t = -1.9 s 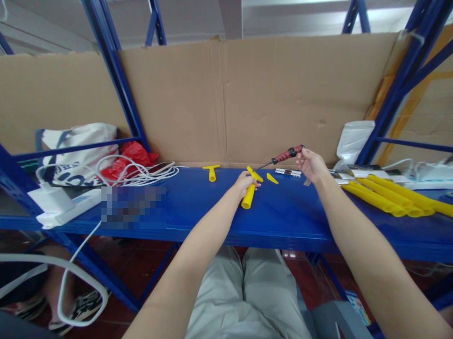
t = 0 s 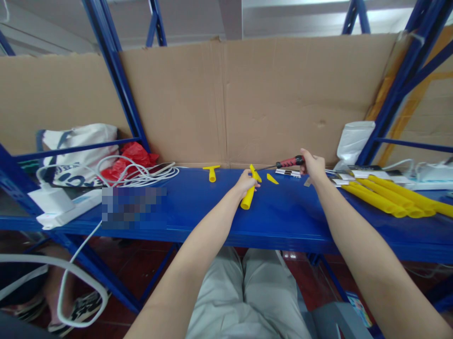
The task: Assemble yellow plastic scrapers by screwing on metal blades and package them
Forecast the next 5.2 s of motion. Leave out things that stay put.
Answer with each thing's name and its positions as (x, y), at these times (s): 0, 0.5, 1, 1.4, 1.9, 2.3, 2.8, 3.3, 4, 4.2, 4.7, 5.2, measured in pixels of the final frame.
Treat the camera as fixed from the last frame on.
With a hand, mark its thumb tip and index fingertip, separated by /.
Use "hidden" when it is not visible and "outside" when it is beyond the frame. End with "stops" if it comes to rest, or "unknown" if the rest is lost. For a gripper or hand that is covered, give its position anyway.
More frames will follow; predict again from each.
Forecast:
red and black screwdriver: (285, 163) (286, 163) (283, 174) (274, 181) (272, 184) stops
black and white packaging card: (287, 171) (287, 171) (287, 171) (287, 171) (287, 171) (287, 171) (287, 171) (288, 171) (285, 167) (282, 168) (279, 169) (269, 174)
left hand: (258, 185)/(256, 171) (258, 185)/(256, 171) (256, 182)/(252, 170) (258, 184)/(257, 171) (261, 186)/(256, 174) (257, 184)/(253, 174) (254, 184)/(255, 174) (252, 182)/(255, 173) stops
right hand: (298, 147)/(304, 157) (302, 151)/(304, 157) (296, 162)/(296, 166) (287, 175)/(289, 183) (286, 183)/(288, 189) (286, 178)/(285, 185) (300, 178)/(297, 170) (294, 178)/(292, 173) (292, 170)/(292, 169) (293, 168)/(289, 165) (290, 168)/(293, 164) (279, 178)/(279, 172)

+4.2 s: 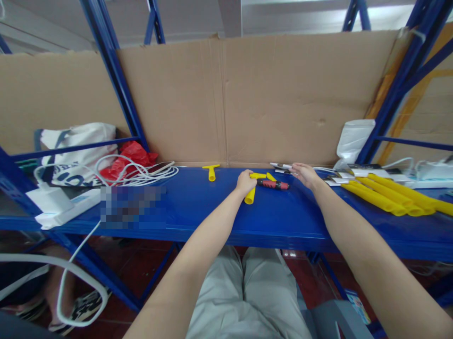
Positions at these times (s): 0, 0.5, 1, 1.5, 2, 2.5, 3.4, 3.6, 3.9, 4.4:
yellow plastic scraper: (251, 190) (251, 190) (251, 190) (251, 190) (253, 185) (243, 173) (244, 172) (244, 172) (264, 179) (273, 184)
black and white packaging card: (282, 167) (278, 167) (268, 173) (269, 169) (271, 165) (273, 168) (263, 173) (259, 173) (258, 172) (261, 168)
left hand: (252, 181)/(254, 173) (252, 180)/(254, 173) (250, 179)/(253, 176) (249, 180)/(250, 179) (257, 178)/(256, 179) (239, 166)/(238, 168) (241, 166)/(241, 167) (243, 165)/(242, 166) (250, 167)/(252, 167) (246, 157)/(259, 164)
right hand: (293, 167)/(289, 164) (290, 167)/(292, 163) (279, 177)/(278, 171) (280, 172)/(282, 170) (282, 169)/(284, 167) (285, 167)/(285, 166) (272, 170)/(275, 169) (269, 170)/(272, 169) (269, 169)/(271, 168) (272, 166)/(275, 165)

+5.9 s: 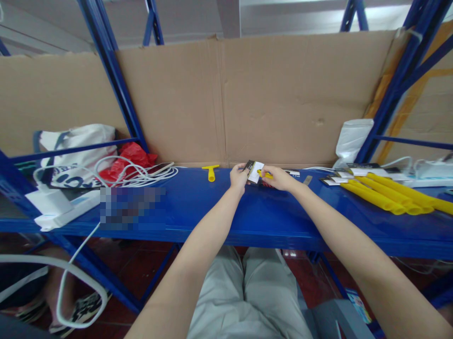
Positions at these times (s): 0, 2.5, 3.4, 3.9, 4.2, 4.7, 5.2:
yellow plastic scraper: (268, 175) (375, 182) stops
black and white packaging card: (255, 171) (352, 169) (355, 167) stops
yellow plastic scraper: (212, 173) (212, 173) (211, 172) (226, 173) (235, 174) stops
metal blade: (307, 180) (307, 180) (307, 180) (306, 182) (307, 180) (307, 180) (295, 173)
left hand: (249, 170)/(247, 163) (242, 173)/(244, 168) (220, 178)/(217, 172) (229, 178)/(223, 173) (236, 178)/(230, 174) (236, 178)/(233, 171) (235, 182)/(235, 174)
right hand: (264, 178)/(262, 178) (321, 163)/(318, 164) (305, 174)/(299, 175) (302, 181)/(305, 182) (305, 182)/(309, 185) (308, 184)/(312, 185) unknown

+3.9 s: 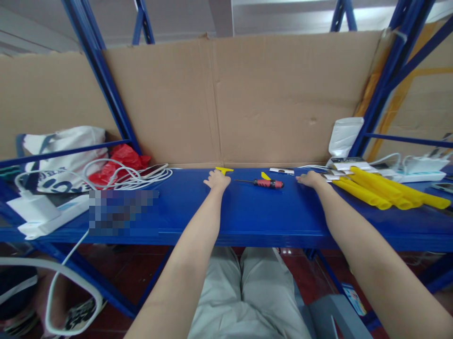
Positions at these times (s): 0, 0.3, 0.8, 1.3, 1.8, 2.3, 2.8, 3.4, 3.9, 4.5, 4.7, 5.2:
yellow plastic scraper: (222, 173) (230, 174) (232, 175) (234, 174) (254, 173) (254, 173) (251, 177) (247, 181) (250, 183) (252, 186) (251, 184) (238, 185)
metal blade: (300, 180) (300, 178) (301, 178) (287, 171) (269, 162) (271, 164) (269, 166) (266, 168) (271, 173) (277, 178) (276, 177) (255, 173)
left hand: (225, 178)/(219, 173) (231, 178)/(226, 174) (232, 178)/(228, 171) (231, 182)/(230, 174) (247, 179)/(250, 174) (247, 179)/(250, 175) (251, 179)/(258, 171) (252, 182)/(266, 171) (258, 182)/(269, 174) (265, 184)/(274, 174) (264, 183)/(272, 173) (248, 182)/(252, 171)

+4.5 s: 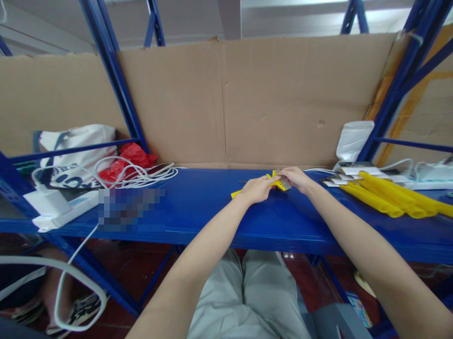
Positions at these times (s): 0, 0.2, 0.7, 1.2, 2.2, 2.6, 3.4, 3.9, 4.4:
red and black screwdriver: (269, 186) (269, 186) (269, 184) (294, 186) (306, 188) stops
yellow plastic scraper: (258, 187) (257, 186) (243, 186) (243, 186) (248, 188) (249, 189) (249, 189) (251, 189) (253, 189)
metal blade: (283, 181) (282, 179) (260, 174) (260, 174) (269, 181) (269, 181) (272, 182) (274, 182) (280, 183)
small yellow clamp plate: (271, 178) (271, 178) (271, 178) (271, 178) (273, 180) (273, 179) (289, 169) (282, 175) (276, 180)
left hand: (271, 186)/(280, 176) (269, 185)/(278, 176) (253, 184)/(257, 173) (252, 184)/(257, 174) (259, 189)/(266, 179) (260, 189)/(267, 179) (261, 190)/(265, 174) (263, 190)/(266, 174) (265, 190)/(268, 181)
right hand: (277, 173)/(280, 177) (276, 171)/(277, 177) (268, 187)/(264, 183) (296, 188)/(293, 187) (275, 182)/(276, 183) (274, 183)/(276, 185) (294, 158)/(292, 159) (278, 172)/(279, 170) (269, 175)/(275, 177)

